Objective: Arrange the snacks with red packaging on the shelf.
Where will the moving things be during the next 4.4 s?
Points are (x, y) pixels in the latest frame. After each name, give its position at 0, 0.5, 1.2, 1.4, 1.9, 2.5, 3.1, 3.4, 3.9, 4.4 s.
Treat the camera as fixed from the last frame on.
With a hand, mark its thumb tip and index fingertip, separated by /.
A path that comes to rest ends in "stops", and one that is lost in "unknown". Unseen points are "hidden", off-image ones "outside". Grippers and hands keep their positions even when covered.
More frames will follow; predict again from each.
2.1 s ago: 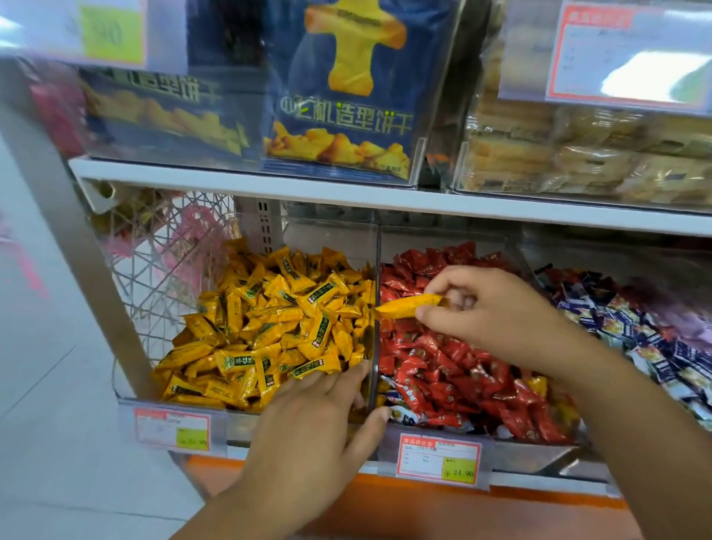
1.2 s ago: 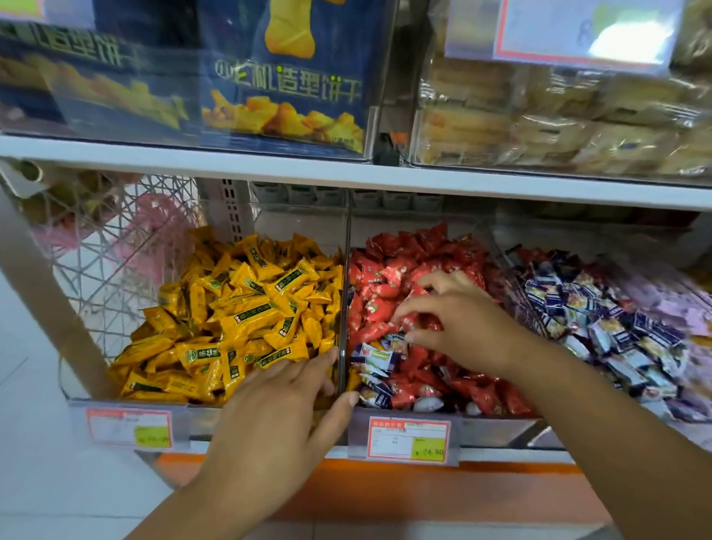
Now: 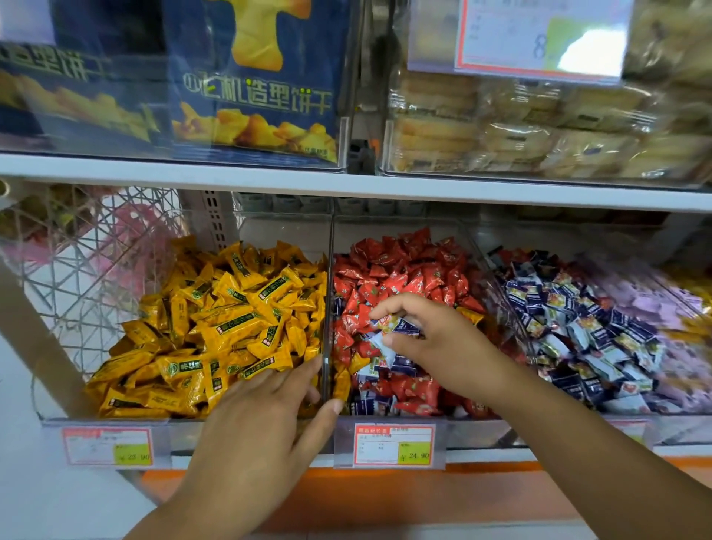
bunch of blue and white candies: (392, 340) (490, 283) hidden hidden hidden hidden hidden hidden hidden hidden
yellow candy bar with black label: (342, 384) (342, 384) (342, 384) (342, 384) (348, 355) (271, 306) (271, 306) (271, 306) (271, 306) hidden
yellow candy bar with black label: hidden hidden hidden hidden hidden (357, 355) (347, 363) (346, 358) (334, 270) (251, 312)
right hand: (381, 336)/(367, 320) (474, 277)/(474, 257) (388, 361)/(367, 359) (346, 387)/(326, 357) (348, 361)/(350, 352) (352, 377)/(335, 330) (342, 370)/(324, 340) (347, 359)/(330, 350) (332, 279)/(316, 268) (317, 297)/(281, 258)

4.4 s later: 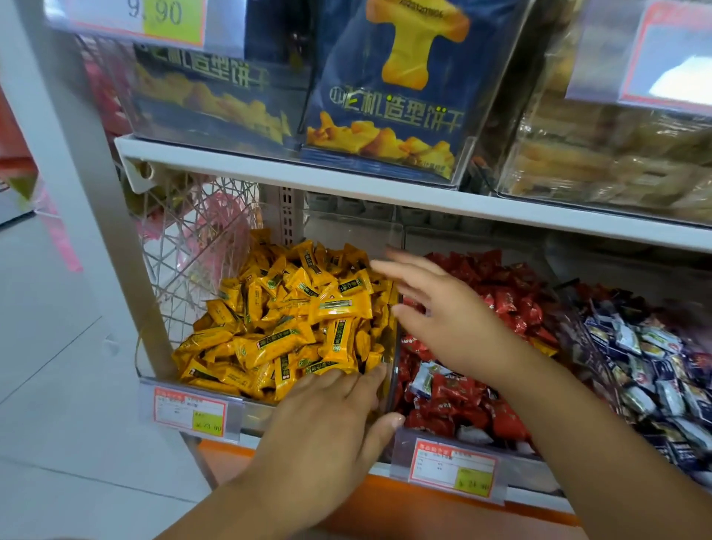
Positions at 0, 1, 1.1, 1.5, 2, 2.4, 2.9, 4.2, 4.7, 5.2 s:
blue and white wrapped candy: hidden (478, 348) (513, 329) hidden hidden hidden hidden hidden hidden hidden
bunch of blue and white candies: hidden (439, 384) (439, 384) (439, 384) (432, 367) (435, 312) (452, 306) (507, 333) hidden hidden
left hand: (398, 402)/(381, 371) (403, 403)/(384, 372) (404, 404)/(386, 374) (407, 407)/(386, 377) (406, 402)/(386, 369) (403, 403)/(384, 371) (404, 402)/(385, 372) (408, 404)/(387, 375) (407, 410)/(391, 392) (407, 410)/(392, 387)
right hand: (391, 305)/(362, 262) (474, 348)/(457, 321) (511, 332)/(494, 302) (524, 346)/(503, 333) (415, 364)/(414, 357) (431, 310)/(422, 288) (442, 302)/(427, 295) (479, 328)/(477, 323) (631, 327)/(669, 305) (600, 312)/(598, 297)

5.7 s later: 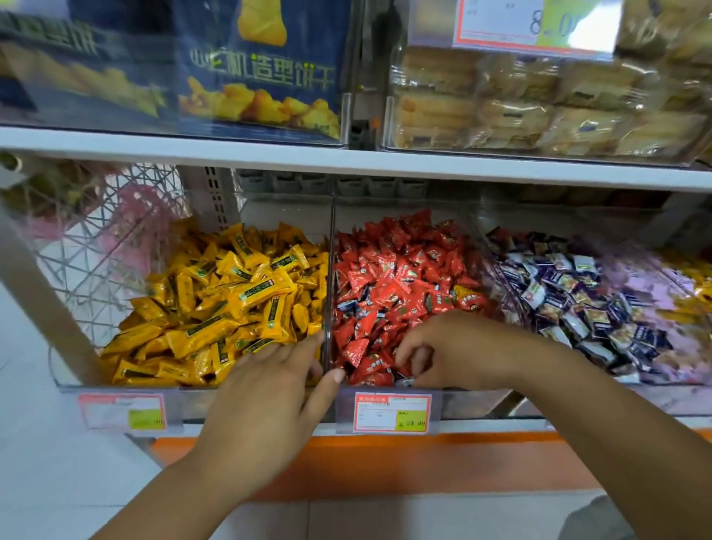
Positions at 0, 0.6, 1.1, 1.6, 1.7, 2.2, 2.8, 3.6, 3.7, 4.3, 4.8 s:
bunch of blue and white candies: hidden (367, 288) (372, 311) (375, 292) (364, 300) (367, 300) (561, 250) hidden hidden hidden hidden
blue and white wrapped candy: hidden hidden hidden hidden hidden hidden (481, 331) (473, 299) (467, 298) (434, 296) (554, 242)
left hand: (339, 367)/(326, 352) (340, 368)/(327, 349) (338, 370)/(325, 341) (337, 366)/(326, 339) (337, 368)/(326, 339) (337, 363)/(326, 342) (355, 336)/(340, 276) (348, 337)/(326, 266) (350, 336)/(325, 265) (345, 363)/(332, 297) (347, 367)/(334, 297)
right hand: (411, 378)/(392, 365) (360, 298)/(366, 287) (370, 320)/(366, 309) (373, 287)/(348, 271) (357, 296)/(338, 278) (354, 303)/(347, 301) (549, 246)/(541, 236) (461, 302)/(423, 288) (455, 298)/(414, 289) (415, 301)/(408, 300) (516, 236)/(514, 226)

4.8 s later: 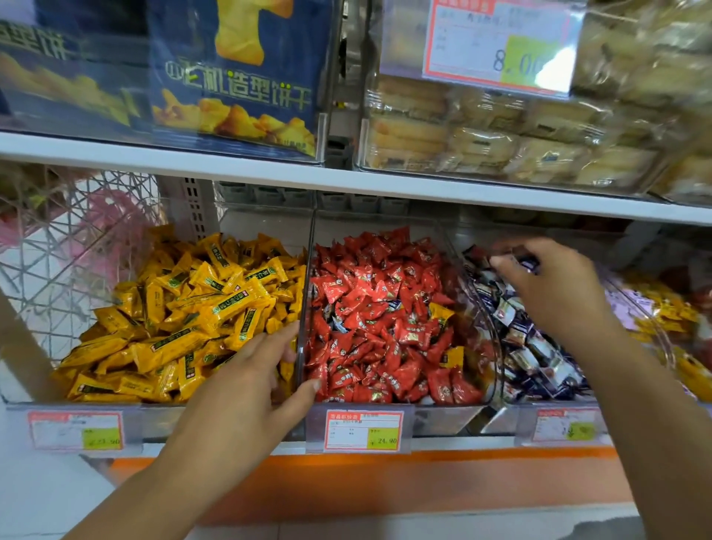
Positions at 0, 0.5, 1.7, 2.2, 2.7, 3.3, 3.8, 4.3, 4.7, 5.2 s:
yellow candy bar with black label: (441, 313) (441, 316) (279, 274) stops
bunch of blue and white candies: hidden hidden hidden (359, 316) (350, 315) (388, 298) (386, 299) (376, 311) (374, 318) (451, 259)
right hand: (488, 256)/(487, 245) (441, 322)/(404, 302) (408, 328)/(388, 324) (360, 348)/(360, 342) (347, 324)/(325, 279) (354, 307)/(360, 289) (371, 306)/(367, 294) (372, 320)/(351, 309) (358, 332)/(349, 316) (440, 261)/(436, 245)

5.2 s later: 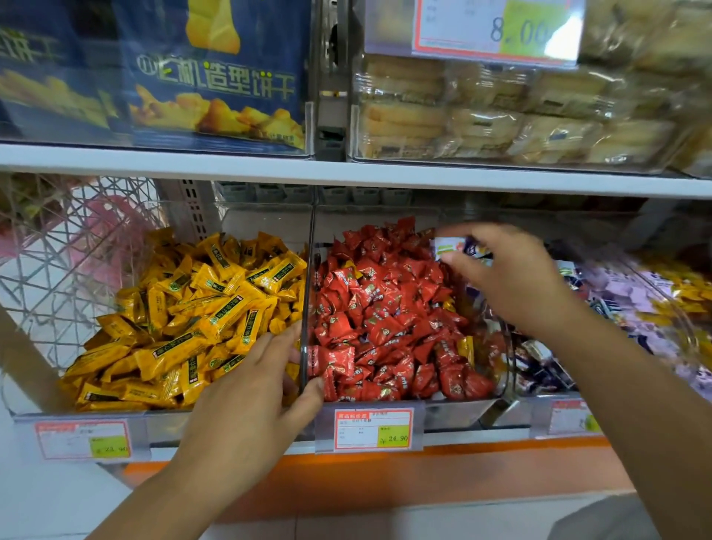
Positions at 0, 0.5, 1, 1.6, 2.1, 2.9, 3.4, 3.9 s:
yellow candy bar with black label: (349, 268) (349, 268) (351, 277) (244, 265) hidden hidden hidden hidden
blue and white wrapped candy: hidden hidden hidden hidden hidden (384, 315) (397, 267) (379, 357)
yellow candy bar with black label: hidden hidden hidden hidden hidden hidden (371, 261) (348, 313)
right hand: (445, 252)/(440, 235) (497, 225)/(489, 241) (351, 283)/(338, 254) (337, 250)/(317, 219) (374, 342)/(369, 284) (376, 340)/(371, 279) (359, 282)/(357, 244) (383, 311)/(369, 279)

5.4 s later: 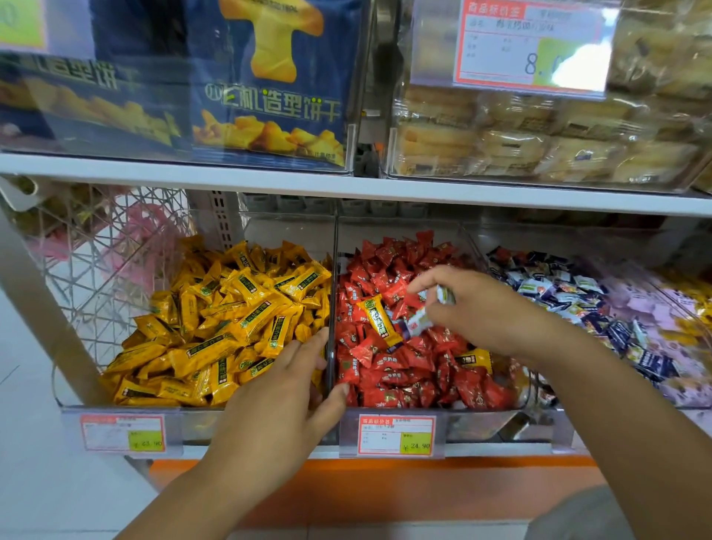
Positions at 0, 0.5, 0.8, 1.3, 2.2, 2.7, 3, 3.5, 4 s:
blue and white wrapped candy: (437, 298) (414, 286) (425, 282) (443, 275) hidden hidden hidden hidden hidden
blue and white wrapped candy: hidden hidden hidden hidden (422, 297) (423, 296) (457, 302) (508, 278) hidden
right hand: (421, 300)/(402, 289) (389, 283)/(400, 303) (384, 322)/(382, 307) (452, 256)/(442, 254) (409, 304)/(404, 289) (399, 306)/(415, 294) (424, 313)/(426, 310) (478, 276)/(480, 273) (365, 321)/(370, 300)

